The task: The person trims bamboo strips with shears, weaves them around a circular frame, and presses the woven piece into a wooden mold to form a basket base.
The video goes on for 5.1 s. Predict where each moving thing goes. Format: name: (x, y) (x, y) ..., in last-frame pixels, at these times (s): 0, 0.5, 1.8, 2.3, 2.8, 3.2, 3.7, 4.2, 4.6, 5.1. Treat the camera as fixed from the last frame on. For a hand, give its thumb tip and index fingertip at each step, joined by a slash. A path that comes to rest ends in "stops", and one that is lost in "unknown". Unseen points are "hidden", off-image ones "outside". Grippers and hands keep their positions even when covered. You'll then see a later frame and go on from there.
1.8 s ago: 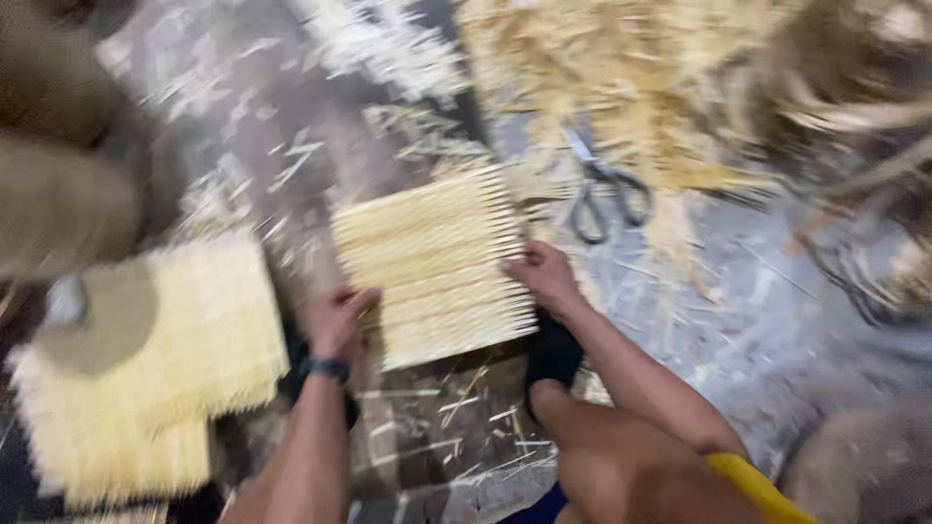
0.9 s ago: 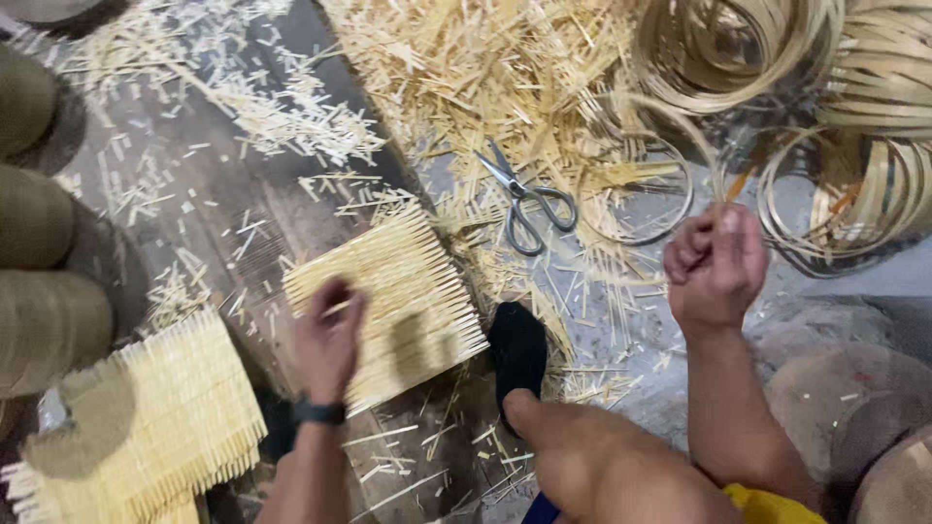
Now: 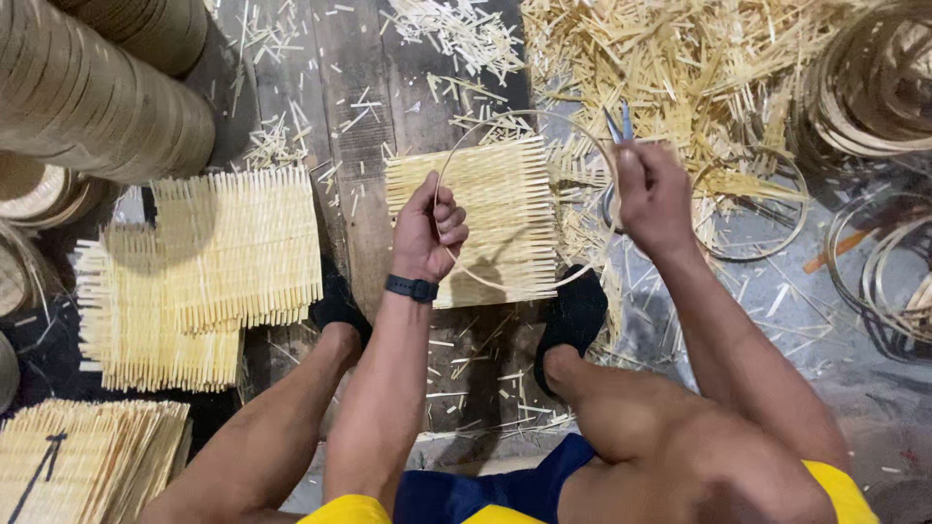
bamboo hoop: (526, 201) (525, 305) (469, 217) (460, 225) (475, 233) (475, 228) (476, 231) (476, 231) (478, 235) (476, 225)
left hand: (433, 175)/(444, 199) (457, 166)/(504, 218) (356, 168)/(378, 184) (368, 174)/(371, 202) (414, 240)/(406, 237) (416, 236)/(407, 228) (418, 239)/(410, 232) (419, 236)/(413, 234) (418, 233)/(410, 229) (461, 166)/(463, 165)
right hand: (617, 156)/(615, 151) (510, 255)/(491, 239) (552, 130)/(523, 155) (524, 163)/(509, 186) (531, 211)/(533, 196) (530, 206)/(535, 197) (531, 208)/(537, 204) (531, 206)/(538, 204) (520, 209)/(528, 193) (448, 291)/(447, 240)

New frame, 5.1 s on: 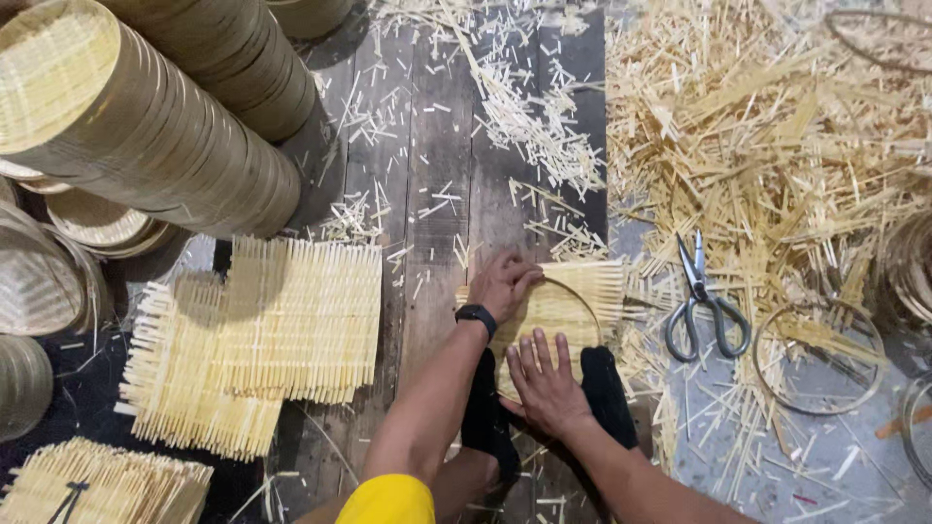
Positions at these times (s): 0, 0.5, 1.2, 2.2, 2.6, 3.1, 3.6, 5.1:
woven bamboo mat: (548, 320) (549, 310) (531, 330) (529, 336) (539, 344) (538, 366) (530, 342) (547, 347)
bamboo hoop: (542, 338) (543, 332) (530, 332) (528, 337) (536, 342) (535, 363) (528, 342) (545, 347)
round wooden mold: hidden hidden hidden hidden hidden (533, 355) (529, 339) (549, 341)
metal shears: (700, 298) (700, 298) (700, 298) (700, 298) (700, 298) (700, 298) (677, 326) (627, 370)
left hand: (535, 275)/(535, 272) (534, 270)/(535, 264) (536, 265)/(512, 279) (486, 277)/(481, 284) (529, 299)/(517, 293) (515, 433)/(521, 392) (551, 374)/(536, 315) (585, 354)/(540, 312)
right hand: (502, 401)/(511, 348) (515, 371)/(520, 333) (561, 279)/(563, 268) (795, 347)/(806, 347) (765, 519)/(757, 522) (679, 416)/(682, 413) (673, 367)/(695, 351) (626, 392)/(658, 384)

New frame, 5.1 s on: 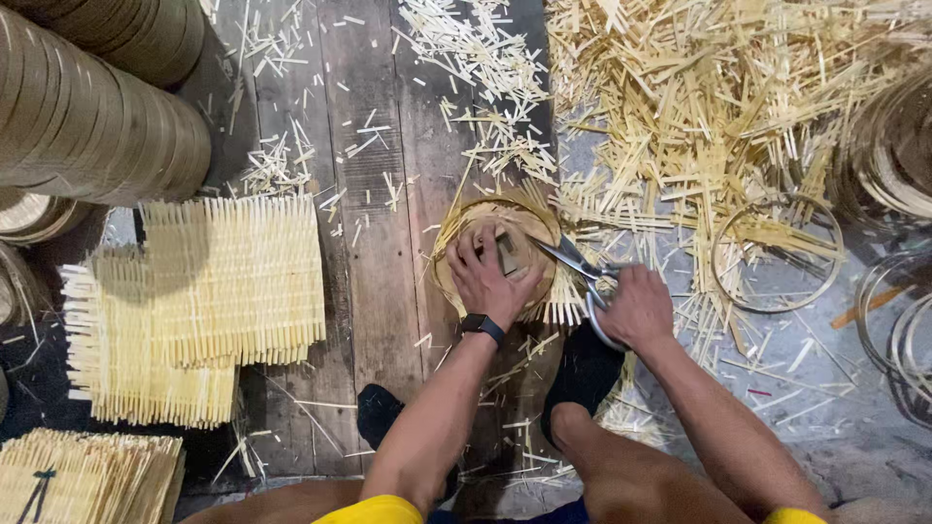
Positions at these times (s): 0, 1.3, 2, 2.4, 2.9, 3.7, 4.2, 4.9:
woven bamboo mat: (498, 262) (514, 278) (516, 265) (514, 278) (509, 269) stops
bamboo hoop: (498, 262) (514, 278) (516, 265) (514, 278) (509, 269) stops
round wooden mold: (502, 255) (519, 273) (520, 264) (517, 275) (511, 266) (514, 267) (510, 270) (511, 274)
metal shears: (588, 274) (595, 246) (582, 232) (573, 232) (577, 237) (591, 235) (598, 226) (595, 228)
left hand: (541, 263)/(489, 225) (525, 314)/(537, 241) (553, 285)/(518, 236) (536, 311)/(531, 252) (543, 285)/(502, 237) (520, 299)/(521, 229) (499, 301)/(537, 248) (494, 308)/(542, 266)
right hand: (590, 295)/(624, 282) (607, 267)/(624, 260) (607, 259)/(629, 234) (612, 240)/(625, 232) (617, 240)/(622, 256) (621, 238)/(624, 239) (631, 239)/(635, 226) (605, 253)/(637, 239)

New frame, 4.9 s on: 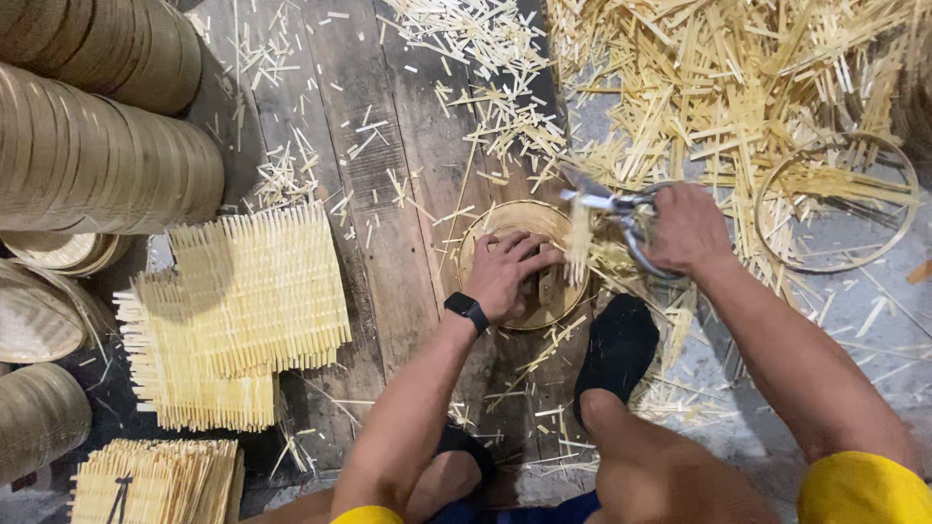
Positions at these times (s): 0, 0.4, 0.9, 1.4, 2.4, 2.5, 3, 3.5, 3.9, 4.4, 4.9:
woven bamboo mat: (524, 265) (523, 266) (518, 255) (519, 246) (546, 271) (542, 267) (526, 267) (501, 268) (473, 279) (477, 292) outside
bamboo hoop: (524, 265) (523, 266) (518, 255) (519, 246) (546, 271) (542, 267) (526, 267) (501, 268) (473, 279) (477, 292) outside
round wooden mold: (527, 266) (525, 268) (523, 259) (521, 250) (541, 276) (540, 270) (532, 255) (521, 259) (530, 272) (561, 276) (615, 272)
metal shears: (620, 205) (616, 209) (682, 200) (703, 209) (678, 179) stops
left hand: (515, 302)/(559, 256) (511, 302)/(556, 261) (537, 277)/(541, 232) (533, 267)/(502, 207) (489, 215)/(486, 211) (476, 247)/(472, 247) (476, 268)/(481, 265) (491, 300)/(495, 298) (467, 280)/(471, 256) (441, 280)/(443, 272) (424, 206)/(439, 212)
right hand: (632, 231)/(668, 212) (648, 227)/(657, 211) (666, 223)/(680, 231) (692, 213)/(724, 219) (597, 263)/(611, 261) (594, 272)/(597, 271) (595, 272)/(591, 278) (571, 279)/(586, 291) (519, 287)/(557, 247) (592, 286)/(581, 250) (657, 284)/(632, 253)

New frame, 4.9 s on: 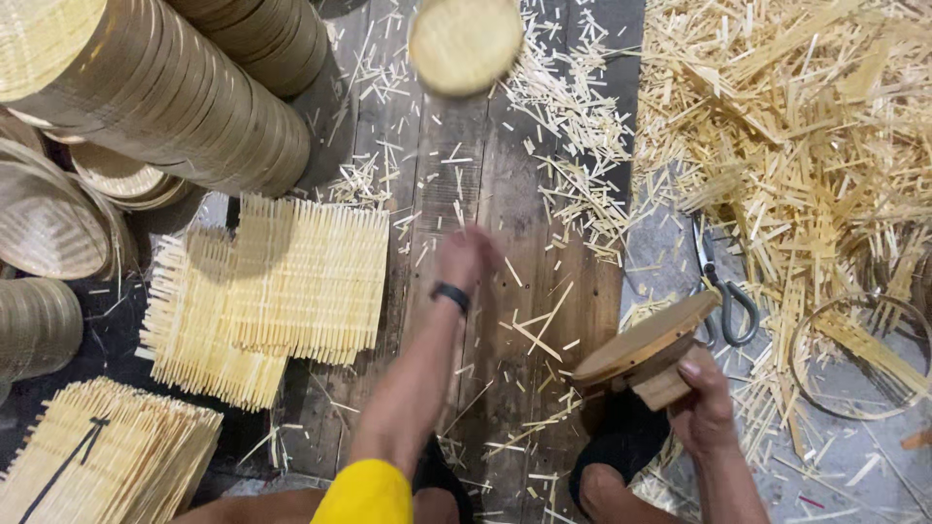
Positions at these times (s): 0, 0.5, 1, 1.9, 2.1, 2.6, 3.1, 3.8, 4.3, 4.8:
round wooden mold: (648, 345) (545, 316) (546, 312) hidden hidden hidden hidden hidden hidden hidden
woven bamboo mat: (310, 278) (310, 278) (368, 245) (544, 303) (558, 304) (556, 296) stops
bamboo hoop: (865, 358) (865, 358) (865, 358) (865, 358) (865, 358) outside (677, 357) (612, 231) (567, 426) (574, 412)
left hand: (476, 235)/(486, 245) (443, 286)/(431, 268) (446, 287)/(396, 264) (474, 303)/(454, 290) (489, 307)/(476, 297) (457, 269)/(423, 244) (549, 257)/(576, 265) (476, 284)/(508, 280) (516, 297)/(541, 306) (511, 261)/(534, 318)
right hand: (691, 365)/(666, 333) (590, 330)/(582, 324) (637, 328)/(624, 328) (597, 333)/(602, 323) (670, 328)/(673, 325) (930, 440)/outside (865, 365)/(808, 346) (764, 229)/(715, 270) (526, 339)/(545, 327) (541, 324)/(564, 302)

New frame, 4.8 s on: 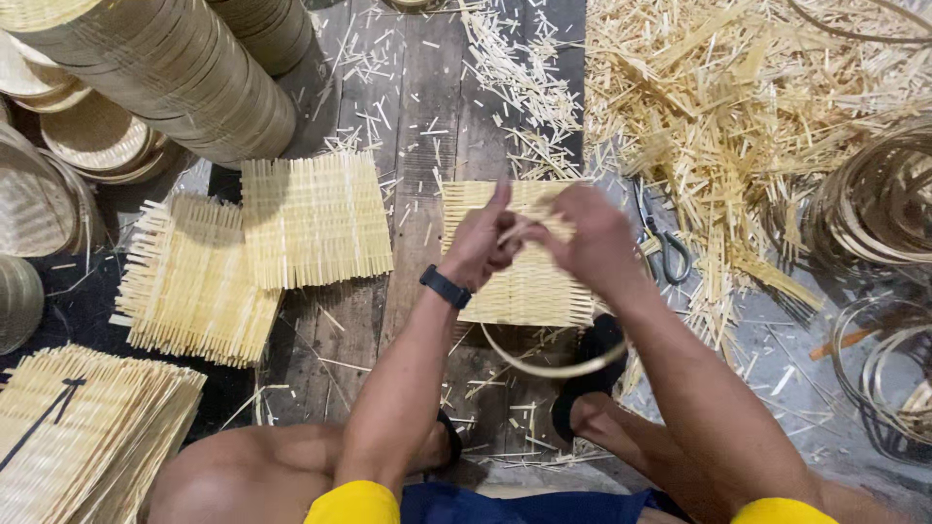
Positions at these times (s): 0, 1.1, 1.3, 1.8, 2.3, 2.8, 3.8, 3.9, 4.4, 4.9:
woven bamboo mat: (518, 259) (518, 259) (518, 259) (518, 259) (518, 259) (518, 259) (553, 224) (551, 225) (537, 225) (533, 232)
bamboo hoop: (556, 303) (510, 251) (510, 254) (505, 252) (515, 258) (520, 256) (551, 242) (548, 245) (532, 244) (531, 254)
left hand: (496, 183)/(514, 238) (450, 244)/(444, 236) (453, 250)/(446, 244) (449, 256)/(442, 248) (460, 254)/(455, 247) (470, 252)/(461, 246) (550, 188)/(550, 180) (548, 190)/(548, 182) (534, 190)/(532, 182) (528, 193)/(530, 188)
right hand: (525, 231)/(543, 211) (569, 247)/(575, 232) (566, 248)/(573, 234) (563, 243)/(570, 235) (575, 251)/(581, 245) (581, 250)/(587, 245) (513, 292)/(521, 249) (510, 299)/(519, 253) (507, 289)/(505, 252) (507, 285)/(504, 258)

